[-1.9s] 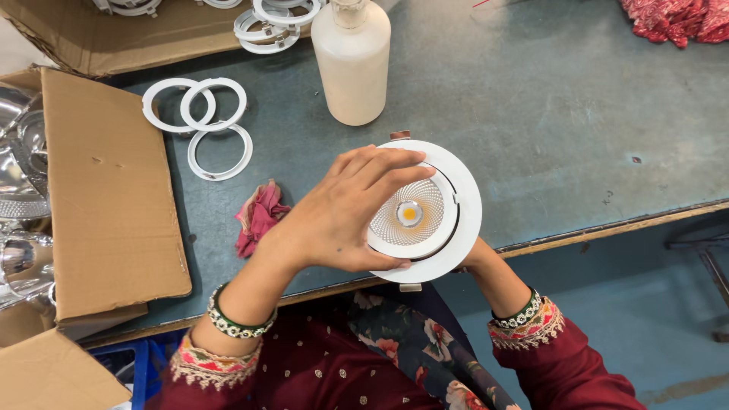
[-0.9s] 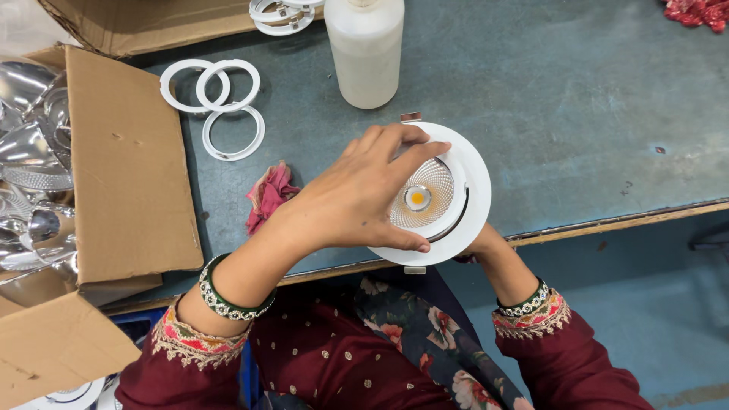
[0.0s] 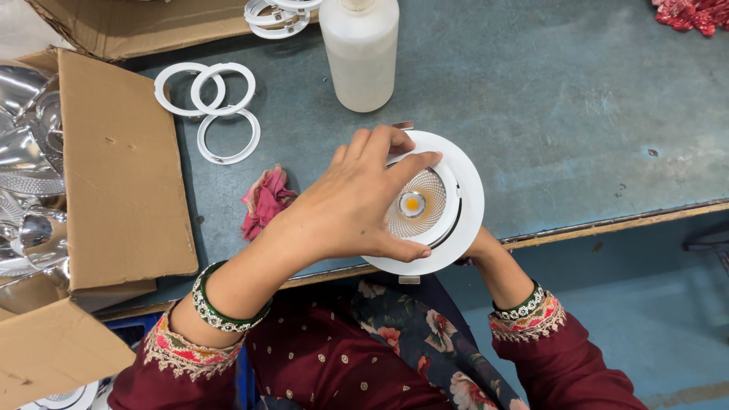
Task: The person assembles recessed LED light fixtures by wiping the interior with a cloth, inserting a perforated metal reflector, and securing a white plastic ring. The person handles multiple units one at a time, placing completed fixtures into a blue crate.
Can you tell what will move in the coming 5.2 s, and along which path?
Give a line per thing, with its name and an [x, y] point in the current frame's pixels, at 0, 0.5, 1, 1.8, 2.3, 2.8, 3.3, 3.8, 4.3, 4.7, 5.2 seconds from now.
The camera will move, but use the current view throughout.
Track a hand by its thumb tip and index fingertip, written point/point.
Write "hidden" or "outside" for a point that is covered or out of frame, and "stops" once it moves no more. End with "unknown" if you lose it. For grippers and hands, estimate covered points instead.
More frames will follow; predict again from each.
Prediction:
white recessed LED light fixture: [413, 203] [419, 193] [416, 188] [414, 189] [421, 178] [423, 183] [419, 175] [425, 171] [399, 212] [336, 321] outside
white plastic retaining ring: [412, 199] [418, 195] [409, 186] [418, 182] [416, 175] [419, 182] [417, 173] [424, 170] [399, 210] [337, 323] outside
left hand: [419, 255]/[436, 154] [426, 259]/[440, 152] [448, 197]/[430, 93] [466, 229]/[468, 158] [473, 211]/[467, 144] [491, 209]/[467, 127] [502, 179]/[478, 90] [506, 177]/[479, 97] [335, 247]/[317, 197] [218, 399]/[260, 331] outside
right hand: [411, 240]/[403, 175] [413, 235]/[413, 158] [413, 232]/[414, 171] [414, 225]/[413, 175] [411, 228]/[417, 169] [404, 222]/[418, 159] [404, 208]/[413, 159] [406, 209]/[423, 153] [384, 218]/[406, 158] [325, 331]/[328, 264] outside/[195, 396]

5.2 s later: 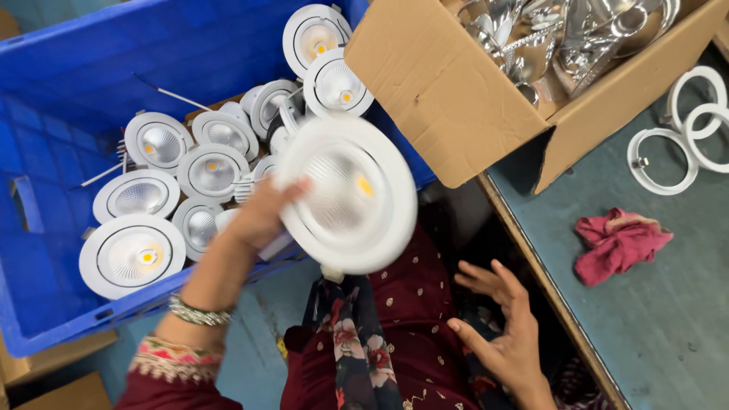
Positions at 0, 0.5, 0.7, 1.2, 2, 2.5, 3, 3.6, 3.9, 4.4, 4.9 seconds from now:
white recessed LED light fixture: [344, 194] [249, 83] [269, 88] [266, 89] hidden hidden hidden hidden hidden hidden hidden
white plastic retaining ring: [342, 191] [250, 83] [270, 88] [267, 89] hidden hidden hidden hidden hidden hidden hidden
pink wiping cloth: [618, 244] [618, 244] [618, 244] [618, 244] [618, 244] [618, 244] [618, 244] [618, 244] [618, 244] [647, 219] [618, 213]
left hand: [305, 181]/[314, 170] [241, 88]/[226, 69] [256, 92]/[242, 69] [250, 67]/[202, 40] [626, 403]/[692, 388] outside outside outside outside [691, 249]/[712, 200] [675, 214]/[682, 188]
right hand: [451, 321]/[496, 261] [427, 333]/[445, 290] [407, 345]/[418, 301] [411, 340]/[420, 302] outside/[611, 401] outside outside outside outside outside outside

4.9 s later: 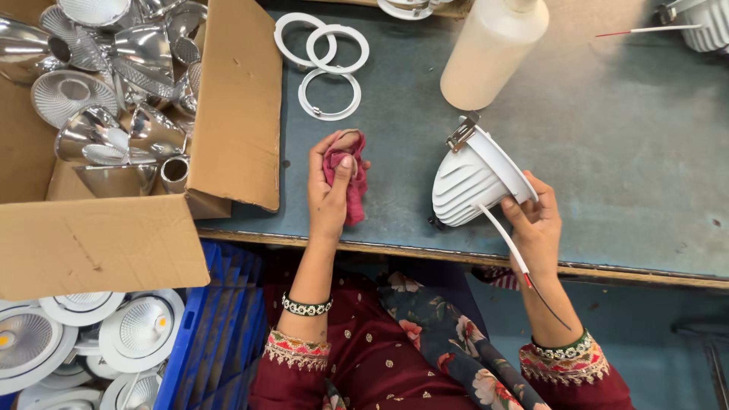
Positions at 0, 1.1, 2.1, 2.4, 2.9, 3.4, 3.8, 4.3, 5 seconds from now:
white recessed LED light fixture: [481, 174] [455, 212] [447, 198] [443, 196] stops
pink wiping cloth: [345, 173] [363, 199] [397, 216] [370, 201] [374, 195] [373, 212] [372, 205] [378, 201] [378, 171]
left hand: [349, 160]/[342, 138] [379, 190]/[370, 171] [446, 219]/[459, 194] [433, 211]/[435, 194] [436, 206]/[444, 180] [432, 214]/[448, 185] [431, 208]/[442, 182] [440, 210]/[449, 193] [421, 201]/[426, 191]
right hand: [507, 200]/[522, 175] [486, 202]/[483, 181] [483, 191]/[467, 146] [478, 186]/[464, 143] [478, 182]/[466, 141] [477, 181]/[464, 138] [475, 182]/[464, 143] [479, 183]/[465, 143] [475, 183]/[462, 138]

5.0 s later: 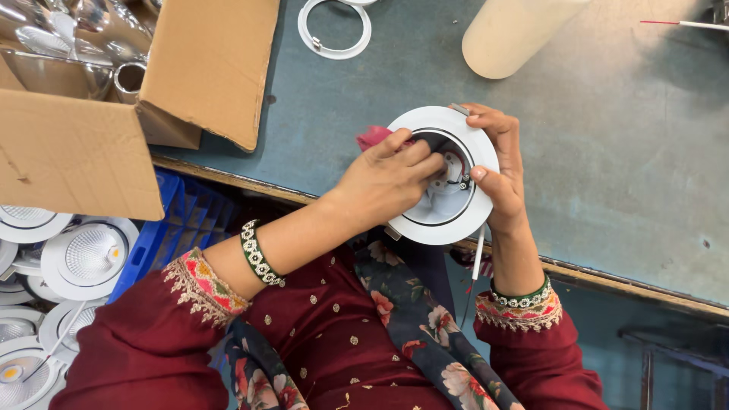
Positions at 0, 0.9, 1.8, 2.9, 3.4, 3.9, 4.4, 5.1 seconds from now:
pink wiping cloth: [375, 139] [364, 160] [361, 144] [340, 168] [358, 175] [358, 154] [367, 145] [363, 181]
left hand: [412, 181]/[420, 172] [430, 177]/[448, 154] [414, 175]/[419, 165] [404, 180]/[428, 162] [418, 190]/[435, 174] [420, 185]/[424, 180] [410, 174]/[417, 168] [421, 193]/[446, 189]

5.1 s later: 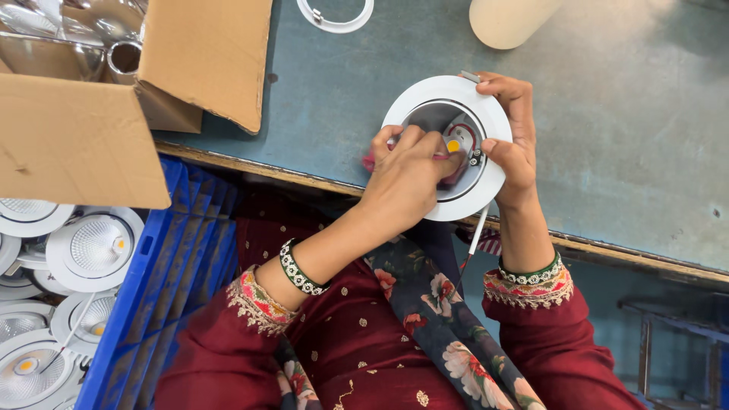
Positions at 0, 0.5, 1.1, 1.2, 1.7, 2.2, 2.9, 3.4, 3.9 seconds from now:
pink wiping cloth: [374, 159] [309, 113] [361, 152] [361, 150] [357, 152] [358, 154] [356, 144] [381, 129] [369, 136]
left hand: [434, 171]/[459, 167] [294, 95]/[306, 59] [430, 160]/[451, 147] [430, 161]/[447, 148] [426, 165]/[455, 134] [423, 165]/[445, 129] [410, 176]/[440, 144] [428, 174]/[458, 152] [421, 176]/[452, 139]

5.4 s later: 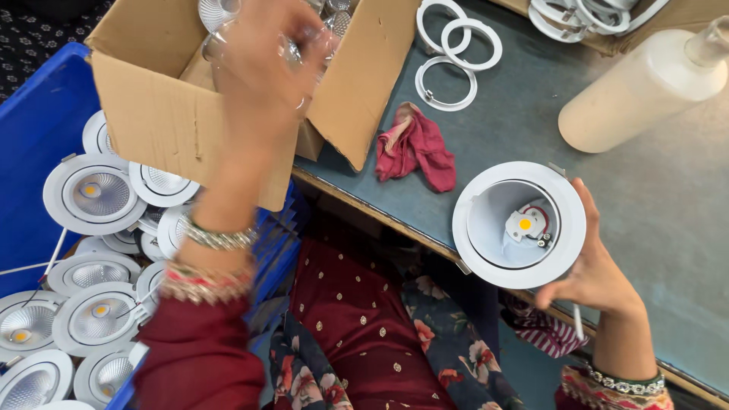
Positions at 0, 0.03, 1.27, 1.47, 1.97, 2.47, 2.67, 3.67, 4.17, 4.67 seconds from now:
white recessed LED light fixture: [519, 224] [519, 226] [518, 220] [511, 216] [518, 214] [531, 199] [530, 202] [558, 202] [552, 204] [553, 210]
perforated metal reflector cone: hidden hidden [240, 16] [238, 17] [226, 31] [431, 135] [563, 202] [569, 196] stops
left hand: [328, 50]/[309, 42] [306, 29]/[287, 17] [289, 60]/[244, 36] [288, 72]/[248, 49] [250, 65]/[214, 56] unknown
right hand: [531, 296]/[583, 176] [524, 300]/[582, 177] [507, 249]/[529, 208] [502, 247]/[535, 203] [510, 247]/[543, 208] [510, 237]/[567, 194] [509, 233]/[583, 188] [528, 229]/[568, 186] [530, 230]/[556, 190] [543, 225]/[558, 187]

